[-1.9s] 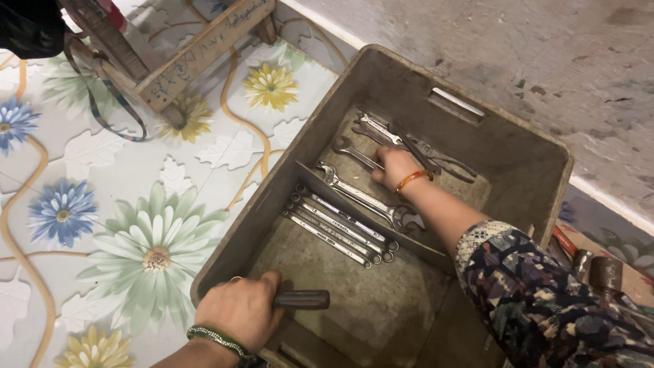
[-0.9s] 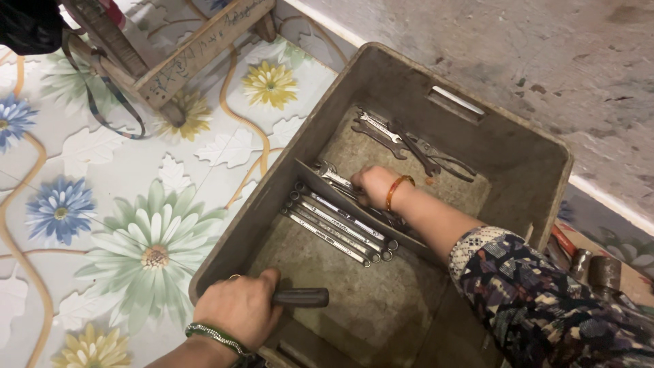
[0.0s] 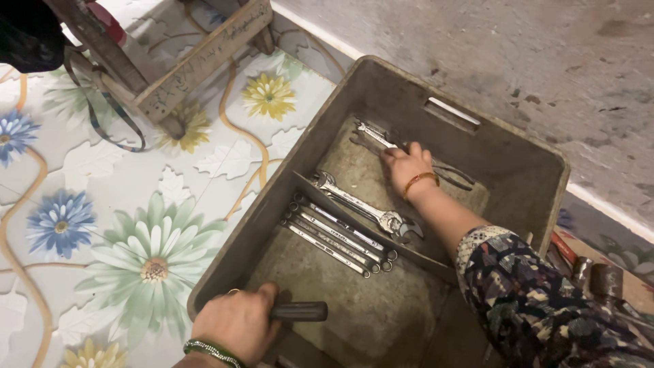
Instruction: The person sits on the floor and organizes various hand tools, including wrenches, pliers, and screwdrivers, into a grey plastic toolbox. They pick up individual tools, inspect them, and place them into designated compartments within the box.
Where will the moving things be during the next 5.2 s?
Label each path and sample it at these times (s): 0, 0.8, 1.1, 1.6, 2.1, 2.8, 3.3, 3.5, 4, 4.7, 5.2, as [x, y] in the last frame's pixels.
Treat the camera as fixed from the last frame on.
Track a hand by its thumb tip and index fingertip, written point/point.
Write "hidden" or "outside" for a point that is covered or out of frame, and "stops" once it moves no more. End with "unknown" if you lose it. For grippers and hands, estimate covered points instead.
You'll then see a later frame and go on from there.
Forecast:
dark-handled screwdriver: [295, 312] [295, 308] [294, 311] [295, 311] [295, 314] [302, 314] stops
short dark open-end wrench: [376, 149] [366, 169] [366, 169] [366, 169] [392, 158] [389, 183] [389, 183] [389, 183] [389, 183] [389, 183] [391, 194]
long dark open-end wrench: [400, 144] [407, 156] [394, 157] [355, 184] [387, 167] [394, 155] [348, 148] [339, 147] [329, 150] stops
right hand: [393, 170]/[383, 156] [423, 158]/[422, 148] [396, 161]/[393, 150] [371, 192]/[367, 179] [400, 183]/[407, 170] [421, 156]/[421, 147] [357, 150]/[355, 150] [344, 150]/[347, 150] [338, 153]/[340, 149] [414, 161]/[415, 157] [404, 198]/[406, 189]

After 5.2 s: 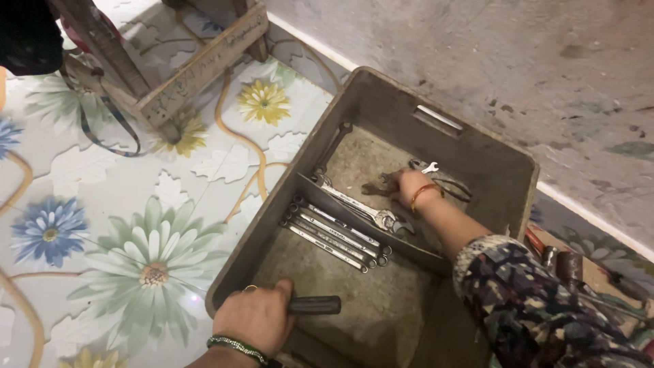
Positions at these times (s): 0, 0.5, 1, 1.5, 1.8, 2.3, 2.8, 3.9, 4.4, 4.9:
short dark open-end wrench: [386, 190] [350, 151] [332, 151] stops
small grey steel wrench: [379, 145] [379, 145] [379, 145] [379, 145] [379, 145] [379, 145] [401, 173] [393, 164] [353, 187] [354, 171]
right hand: [393, 196]/[395, 187] [349, 154]/[352, 153] [336, 149]/[339, 146] [336, 149]/[337, 150] [403, 161]/[401, 153] [410, 190]/[418, 182] [405, 177]/[395, 173] [391, 170]/[393, 163] [359, 187]/[355, 181] [354, 169]/[359, 158]

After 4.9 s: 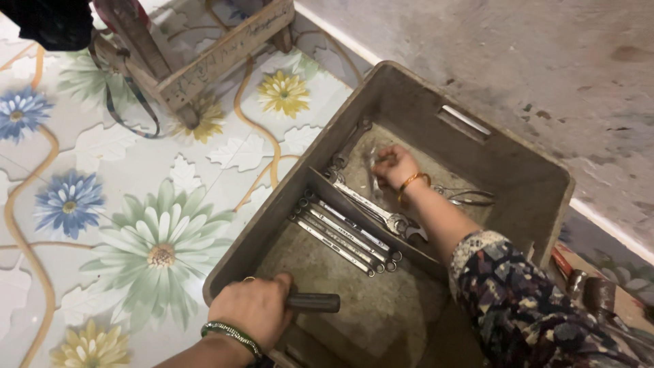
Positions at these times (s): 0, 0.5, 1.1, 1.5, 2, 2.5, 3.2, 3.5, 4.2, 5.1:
dark-handled screwdriver: [309, 303] [311, 304] [311, 303] [311, 304] [313, 307] [314, 308] [311, 305] [311, 304] [314, 297] [343, 230]
small shiny wrench: [446, 189] [446, 189] [446, 189] [430, 205] [381, 151] [360, 146] [362, 149] [362, 149] [362, 149] hidden
small grey steel wrench: [374, 171] [365, 158] [358, 151] [358, 151] [358, 151] [358, 151] [358, 151] [358, 151] [358, 151] hidden
metal pliers: [460, 198] [460, 198] [460, 198] [460, 198] [460, 198] [460, 198] [443, 191] [427, 190] [378, 196] [416, 213]
left hand: [289, 311]/[279, 296] [285, 315]/[279, 297] [289, 313]/[281, 295] [292, 314]/[283, 296] [288, 317]/[283, 299] [288, 317]/[282, 298] [288, 313]/[283, 296] [291, 311]/[283, 295] [288, 305]/[284, 291] [348, 268]/[329, 230]
right hand: [374, 169]/[381, 158] [368, 152]/[373, 151] [413, 159]/[413, 157] [428, 205]/[422, 201] [398, 134]/[396, 132] [371, 138]/[379, 129] [450, 186]/[445, 178] [434, 201]/[431, 186] [377, 201]/[379, 187] outside

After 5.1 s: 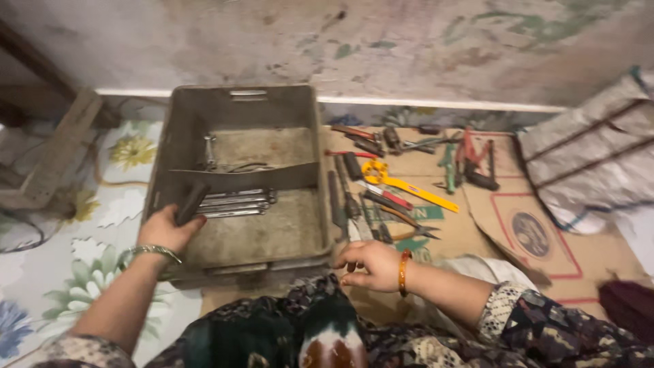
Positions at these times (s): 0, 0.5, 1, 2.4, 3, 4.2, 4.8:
dark-handled screwdriver: [190, 205] [370, 220] [377, 244] [432, 222] [424, 215] [368, 191] [325, 212]
left hand: [207, 222]/[187, 215] [328, 225]/[328, 206] [349, 234]/[344, 226] [349, 223]/[331, 210] [426, 257]/[417, 212] [377, 218]/[373, 198] [316, 206]/[304, 182]
right hand: [346, 282]/[341, 267] [405, 246]/[413, 195] [393, 255]/[375, 241] [413, 240]/[415, 239] [408, 245]/[398, 206] [387, 278]/[375, 266] [355, 214]/[346, 210]

